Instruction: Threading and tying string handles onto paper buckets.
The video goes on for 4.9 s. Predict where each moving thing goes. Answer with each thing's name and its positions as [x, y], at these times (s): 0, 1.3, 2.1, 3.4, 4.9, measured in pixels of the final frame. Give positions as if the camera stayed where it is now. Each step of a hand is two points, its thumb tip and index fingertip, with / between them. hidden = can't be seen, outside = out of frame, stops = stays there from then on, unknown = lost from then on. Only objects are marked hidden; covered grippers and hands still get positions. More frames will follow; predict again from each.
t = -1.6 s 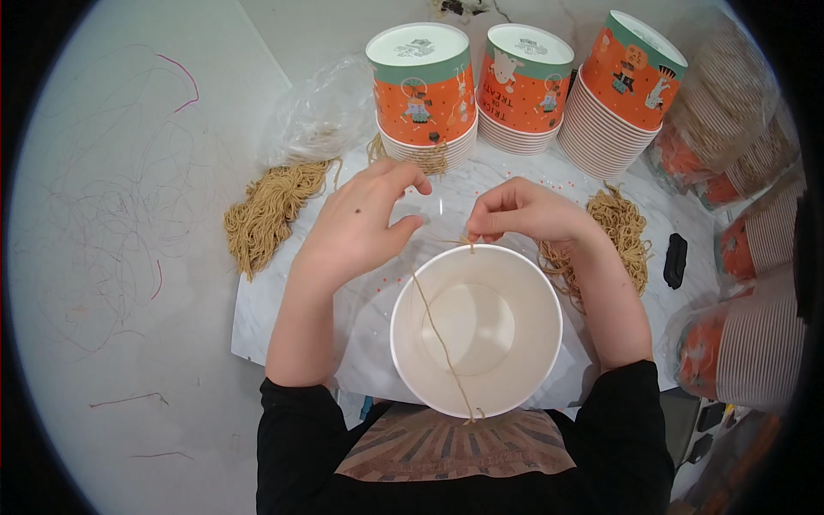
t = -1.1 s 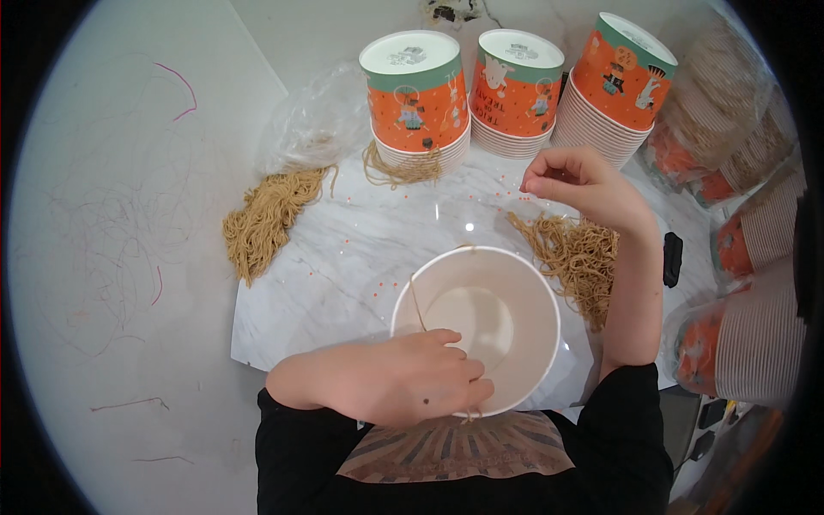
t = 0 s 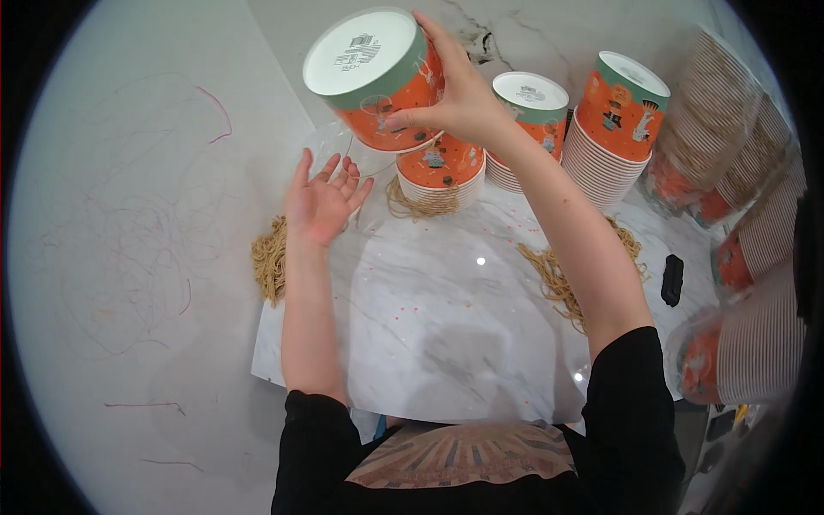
orange paper bucket with string handle: [379, 77] [435, 126] stops
orange trick-or-treat paper bucket: [530, 112] [530, 112] [522, 121] [539, 120] [497, 230]
left hand: [309, 152]/[343, 153] [396, 173]/[393, 163] [375, 179]/[356, 178] [453, 211]/[423, 167] [508, 354]/[511, 323]
right hand: [385, 129]/[419, 16] [427, 152]/[476, 89] [533, 124]/[540, 92] [588, 167]/[607, 148] [523, 346]/[522, 332]

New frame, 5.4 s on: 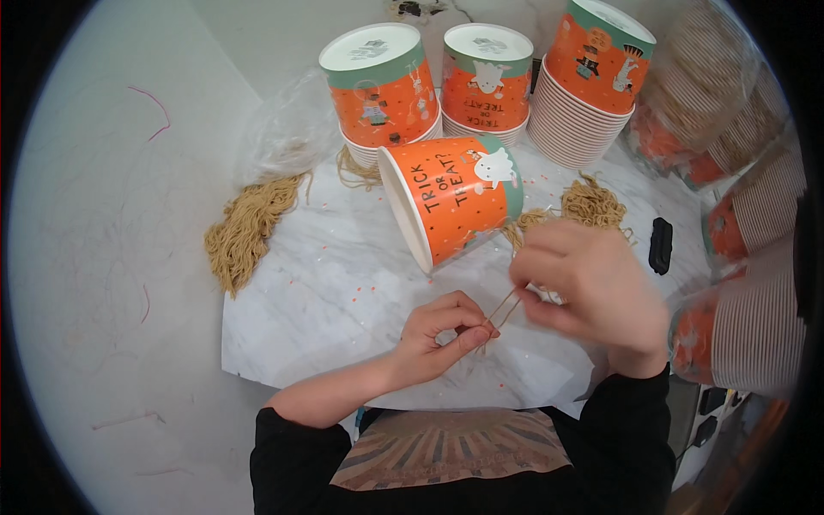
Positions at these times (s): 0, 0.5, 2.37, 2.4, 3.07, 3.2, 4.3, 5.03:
orange trick-or-treat paper bucket: [451, 197] [451, 197] [448, 195] [448, 195] [440, 218] [439, 220] [432, 234] [471, 282]
piece of tan string: [503, 310] [558, 253] [479, 266] [478, 266] [457, 264] [454, 267] [445, 276] [477, 246]
left hand: [484, 334]/[491, 332] [473, 312]/[483, 314] [422, 271]/[410, 235] [425, 274]/[419, 241] [441, 293]/[427, 247] [446, 298]/[432, 251] [419, 282]/[425, 271] [421, 263]/[427, 258]
right hand: [530, 298]/[532, 283] [631, 211]/[637, 205] [483, 278]/[485, 268] [483, 277]/[484, 267] [469, 277]/[476, 262] [466, 277]/[472, 264] [473, 287]/[463, 271] [505, 245]/[494, 233]

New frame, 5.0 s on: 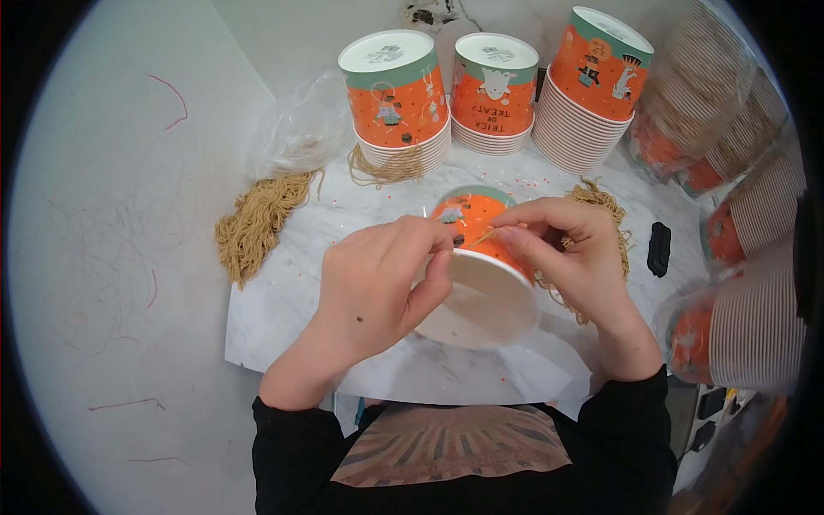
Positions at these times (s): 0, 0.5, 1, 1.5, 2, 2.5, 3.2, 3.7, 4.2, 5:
orange trick-or-treat paper bucket: [476, 267] [494, 357] [498, 367] [492, 355] [491, 348] stops
piece of tan string: [482, 237] [480, 265] [463, 284] [451, 265] [462, 262] [466, 250] [468, 252] [476, 257] stops
left hand: [429, 251]/[435, 246] [462, 257]/[460, 251] [459, 276]/[516, 214] [425, 263]/[422, 255] [447, 257]/[445, 247] [462, 254]/[458, 242] [462, 261]/[468, 257] [468, 246]/[469, 246] [471, 242]/[470, 240] [472, 248]/[478, 236]
right hand: [507, 237]/[498, 226] [491, 277]/[490, 265] [481, 295]/[478, 284] [478, 282]/[477, 273] [486, 247]/[482, 242] [486, 254]/[480, 248] [490, 261]/[489, 246] [475, 275]/[486, 255] [482, 261]/[490, 252] [492, 263]/[499, 253]

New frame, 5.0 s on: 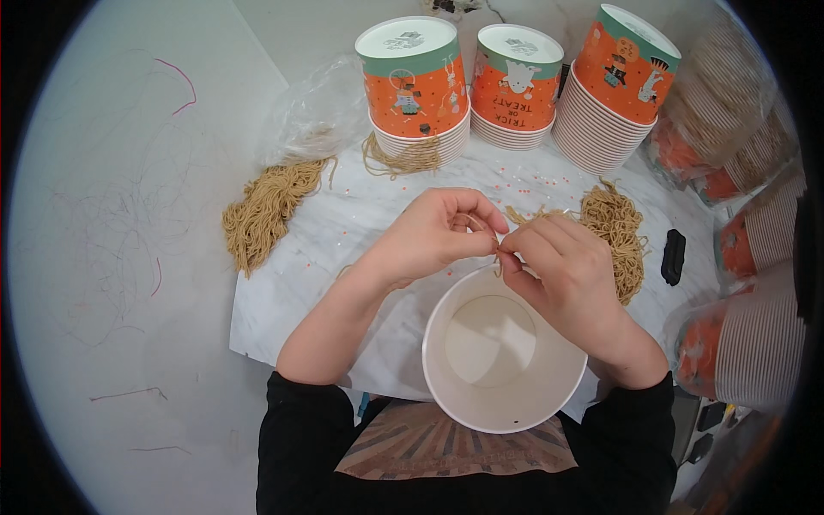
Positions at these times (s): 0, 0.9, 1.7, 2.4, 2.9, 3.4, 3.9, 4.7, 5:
orange trick-or-treat paper bucket: [502, 349] [504, 333] [508, 324] [506, 326] [499, 325] [498, 321] [494, 323] [492, 332] [491, 336]
piece of tan string: [497, 257] [509, 235] [517, 219] [516, 224] [512, 222] [508, 218] [505, 228] [493, 237] [496, 239]
left hand: [491, 247]/[498, 234] [499, 228]/[503, 218] [508, 217]/[507, 204] [506, 225]/[505, 211] [503, 223]/[501, 207] [485, 220]/[488, 216] [492, 227]/[488, 229] [472, 219]/[471, 221] [475, 227]/[477, 224]
right hand: [512, 263]/[520, 254] [524, 244]/[528, 232] [530, 224]/[533, 214] [527, 226]/[535, 217] [520, 234]/[523, 220] [518, 218]/[515, 219] [510, 229]/[516, 227] [511, 254]/[518, 246] [508, 262]/[516, 257]

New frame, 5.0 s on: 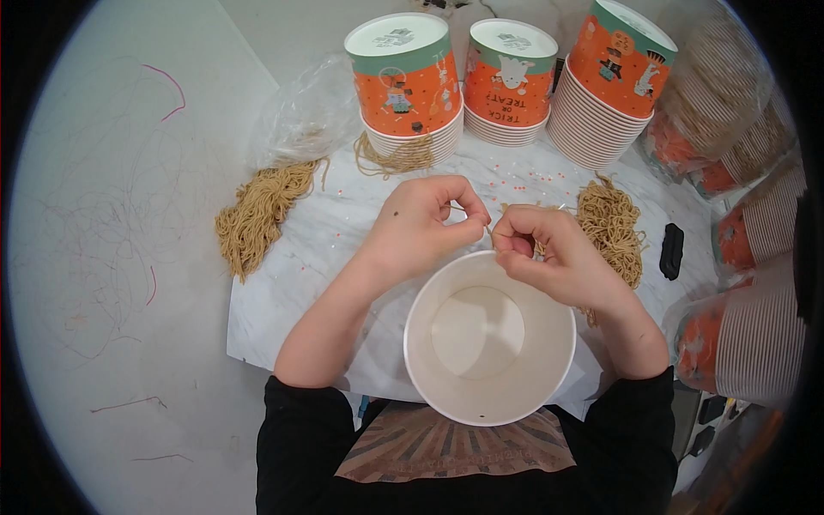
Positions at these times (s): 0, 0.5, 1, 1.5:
right hand: [505, 262]/[513, 257] [506, 265]/[512, 264] [494, 218]/[496, 228] [492, 222]/[490, 227]

